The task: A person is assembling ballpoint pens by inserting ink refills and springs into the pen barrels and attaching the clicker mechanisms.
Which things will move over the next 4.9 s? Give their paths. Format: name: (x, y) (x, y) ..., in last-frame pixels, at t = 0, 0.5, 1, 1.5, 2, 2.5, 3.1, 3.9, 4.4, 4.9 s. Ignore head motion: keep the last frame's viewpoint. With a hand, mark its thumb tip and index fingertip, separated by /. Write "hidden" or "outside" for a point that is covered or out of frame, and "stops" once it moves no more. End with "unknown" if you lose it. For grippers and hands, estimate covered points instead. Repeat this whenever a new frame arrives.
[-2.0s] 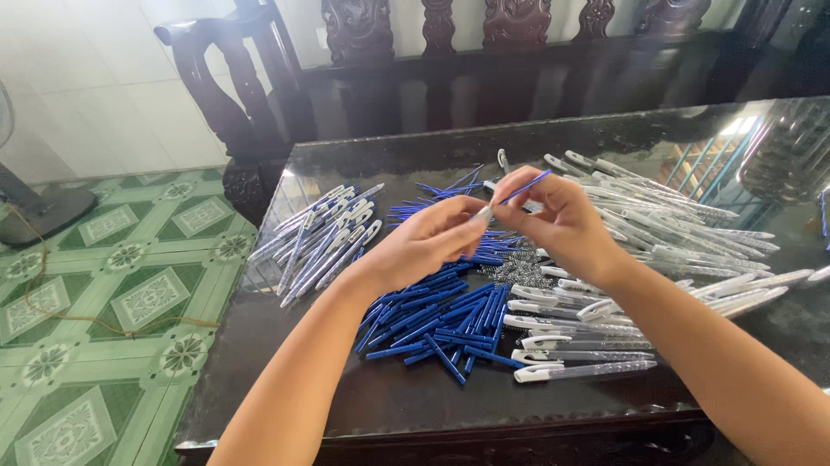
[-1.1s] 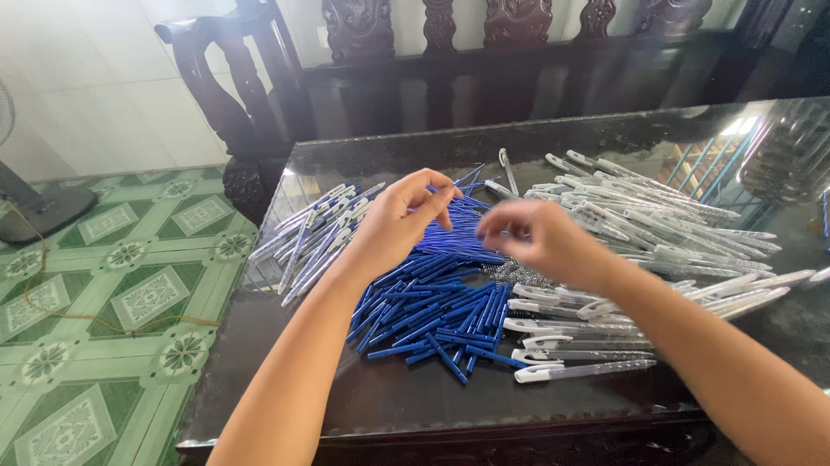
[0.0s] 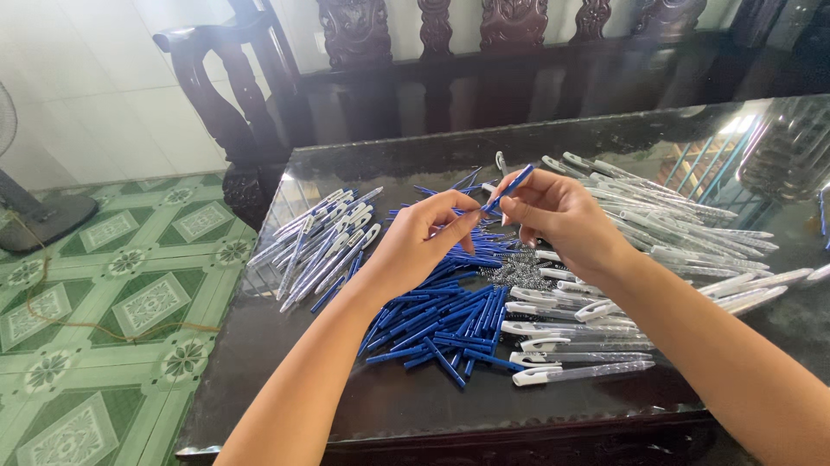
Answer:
clear pen barrel with white clip: (447, 225) (442, 226) (447, 227) (464, 243) (398, 193) hidden hidden hidden hidden hidden
dark blue clicker tube: (510, 188) (509, 193) (496, 207) hidden hidden hidden hidden hidden hidden hidden
clear pen barrel with white clip: hidden hidden hidden hidden hidden (575, 260) (512, 216) (434, 240) (443, 262) (445, 212)
left hand: (473, 220)/(487, 213) (470, 218)/(484, 215) (477, 227)/(487, 215) (475, 269)/(488, 204) (402, 210)/(405, 195) (330, 216)/(311, 209) (506, 256)/(509, 215) (436, 314)/(420, 275) (437, 325)/(429, 290) (460, 268)/(441, 245)
right hand: (499, 201)/(498, 190) (499, 210)/(504, 195) (521, 193)/(492, 203) (505, 236)/(495, 234) (505, 237)/(506, 231) (545, 268)/(553, 258) (501, 234)/(505, 207) (517, 255)/(520, 248) (515, 254)/(518, 251) (474, 257)/(468, 257)

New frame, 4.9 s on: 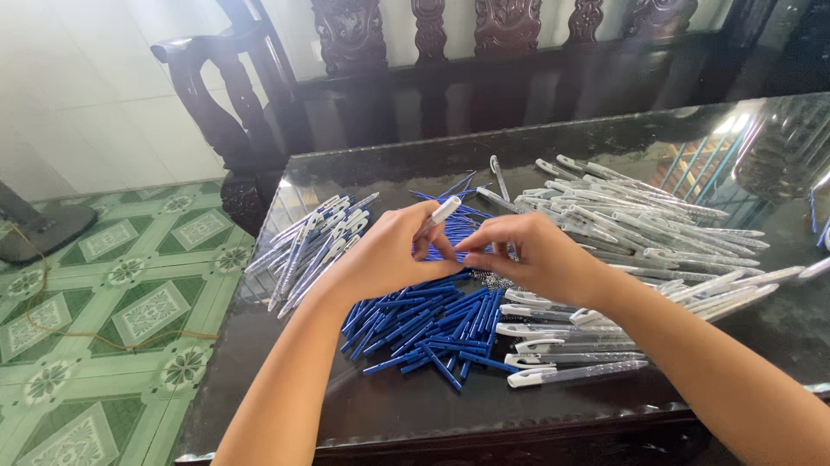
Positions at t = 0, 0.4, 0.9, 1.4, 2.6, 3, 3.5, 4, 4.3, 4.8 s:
clear pen barrel with white clip: (437, 216) (455, 234) (458, 232) (449, 221) (447, 220) (452, 226) (458, 232) (460, 236) (450, 228) (450, 230)
small metal spring: (460, 256) (480, 216) (480, 220) hidden hidden hidden hidden hidden hidden hidden
thin blue ink refill: hidden hidden hidden hidden hidden hidden (528, 208) (519, 189) (510, 190) (486, 215)
left hand: (453, 271)/(434, 249) (468, 242)/(453, 264) (464, 237)/(454, 265) (454, 221)/(449, 258) (452, 223)/(444, 257) (456, 228)/(448, 263) (458, 238)/(458, 259) (462, 243)/(476, 244) (460, 226)/(484, 230) (462, 217)/(481, 240)
right hand: (467, 260)/(461, 260) (492, 211)/(486, 210) (489, 215)/(485, 222) (482, 222)/(465, 202) (468, 277)/(468, 254) (493, 260)/(491, 247) (537, 186)/(519, 189) (549, 155)/(534, 164) (534, 162)/(524, 166) (481, 215)/(478, 208)

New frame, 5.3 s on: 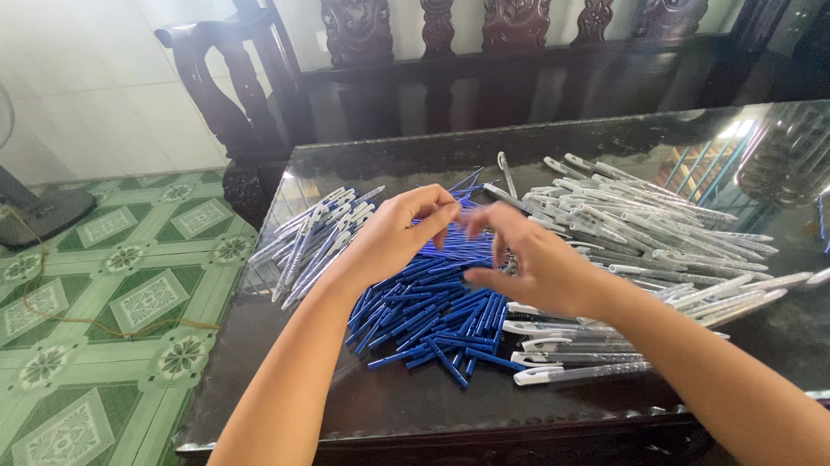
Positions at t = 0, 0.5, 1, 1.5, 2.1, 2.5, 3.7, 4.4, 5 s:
clear pen barrel with white clip: hidden hidden hidden (451, 231) (453, 227) (449, 226) (465, 250) (464, 256) hidden
dark blue clicker tube: hidden (467, 301) (522, 188) (525, 192) (521, 187) (519, 188) hidden hidden hidden
left hand: (453, 211)/(455, 226) (450, 210)/(456, 227) (474, 226)/(479, 242) (479, 231)/(485, 245) (478, 225)/(488, 240) (478, 224)/(485, 238) (467, 220)/(490, 205) (452, 200)/(471, 177) (438, 207)/(447, 207)
right hand: (467, 277)/(463, 226) (480, 301)/(470, 287) (528, 193)/(510, 199) (522, 193)/(518, 196) (517, 188)/(514, 187) (516, 187)/(514, 189) (489, 240)/(480, 232) (481, 236)/(504, 268) (485, 223)/(507, 265)

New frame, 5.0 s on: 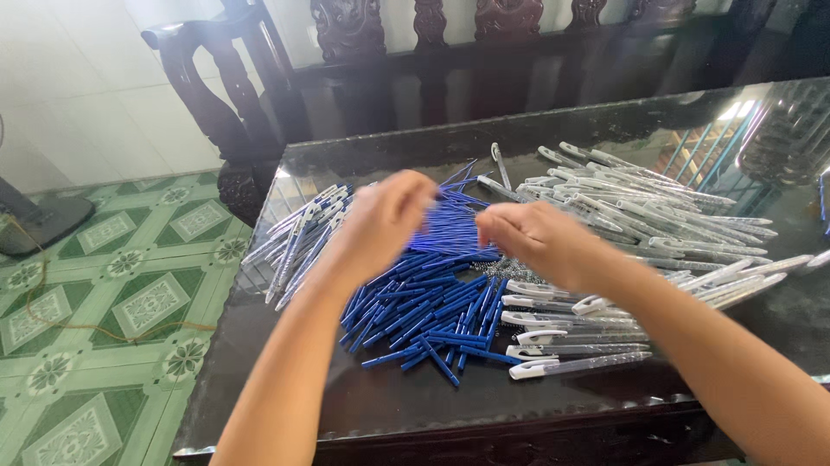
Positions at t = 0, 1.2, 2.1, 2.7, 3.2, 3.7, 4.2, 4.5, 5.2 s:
clear pen barrel with white clip: hidden (522, 214) (468, 220) (471, 232) (471, 227) (468, 217) (450, 191) (456, 196) (467, 213)
small metal spring: hidden hidden hidden (507, 228) (506, 197) (492, 189) hidden hidden hidden
left hand: (425, 202)/(436, 201) (475, 226)/(476, 200) (463, 231)/(474, 228) (465, 241)/(476, 238) (465, 239)/(478, 237) (469, 224)/(481, 227) (447, 205)/(460, 204) (452, 209)/(462, 210) (459, 224)/(469, 227)
right hand: (473, 216)/(497, 259) (512, 199)/(508, 180) (526, 243)/(520, 243) (515, 230)/(518, 232) (514, 188)/(513, 185) (500, 189)/(501, 181) (468, 255)/(462, 246) (476, 253)/(481, 248) (530, 162)/(524, 147)

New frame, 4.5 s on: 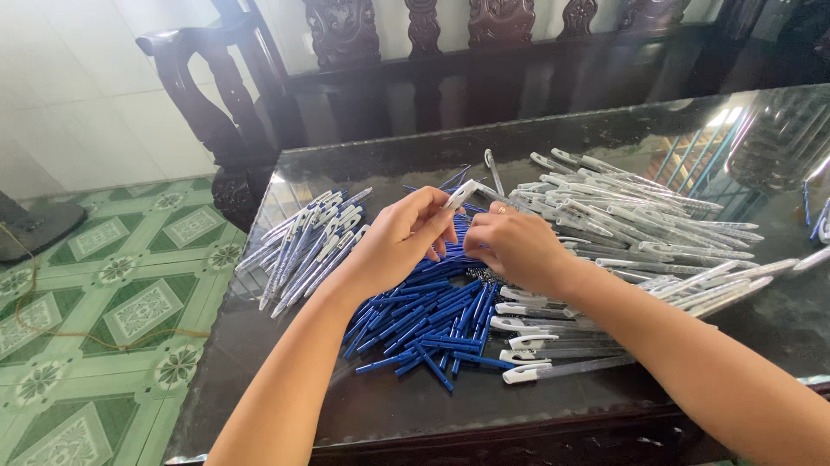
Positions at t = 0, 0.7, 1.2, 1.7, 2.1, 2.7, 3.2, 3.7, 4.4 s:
clear pen barrel with white clip: (453, 202) (463, 219) (464, 218) (465, 220) (465, 220) hidden hidden hidden (422, 214)
thin blue ink refill: hidden (550, 148) (541, 157) (544, 155) (537, 161) (454, 160) (414, 148) (442, 162) (473, 191)
left hand: (449, 215)/(459, 216) (456, 229)/(466, 232) (460, 229)/(468, 233) (463, 230)/(470, 233) (465, 230)/(474, 233) (431, 184)/(446, 207) (398, 170)/(417, 176) (423, 182)/(437, 191) (449, 206)/(464, 207)
right hand: (472, 257)/(477, 253) (524, 168)/(518, 154) (519, 172)/(522, 171) (525, 165)/(528, 165) (511, 181)/(514, 178) (472, 246)/(470, 163) (440, 296)/(448, 292) (467, 253)/(457, 253) (525, 165)/(520, 159)

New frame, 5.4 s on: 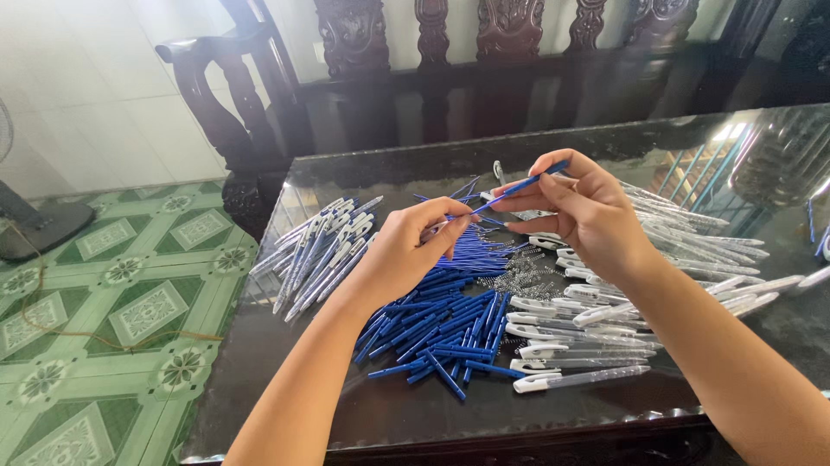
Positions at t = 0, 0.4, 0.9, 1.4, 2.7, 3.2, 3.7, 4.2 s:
clear pen barrel with white clip: (438, 228) (437, 229) (442, 233) (445, 235) (475, 252) hidden hidden hidden
dark blue clicker tube: (536, 179) (535, 185) (533, 191) (503, 212) hidden hidden hidden hidden
left hand: (463, 223)/(476, 220) (461, 224)/(476, 225) (466, 229)/(480, 228) (473, 232)/(482, 234) (466, 276)/(500, 224) (436, 219)/(454, 203) (341, 234)/(328, 210) (365, 208)/(362, 204)
right hand: (545, 175)/(536, 175) (545, 178)/(534, 183) (542, 183)/(529, 191) (525, 204)/(508, 187) (492, 240)/(507, 256) (503, 218)/(514, 253) (578, 282)/(579, 268) (569, 266)/(560, 264)

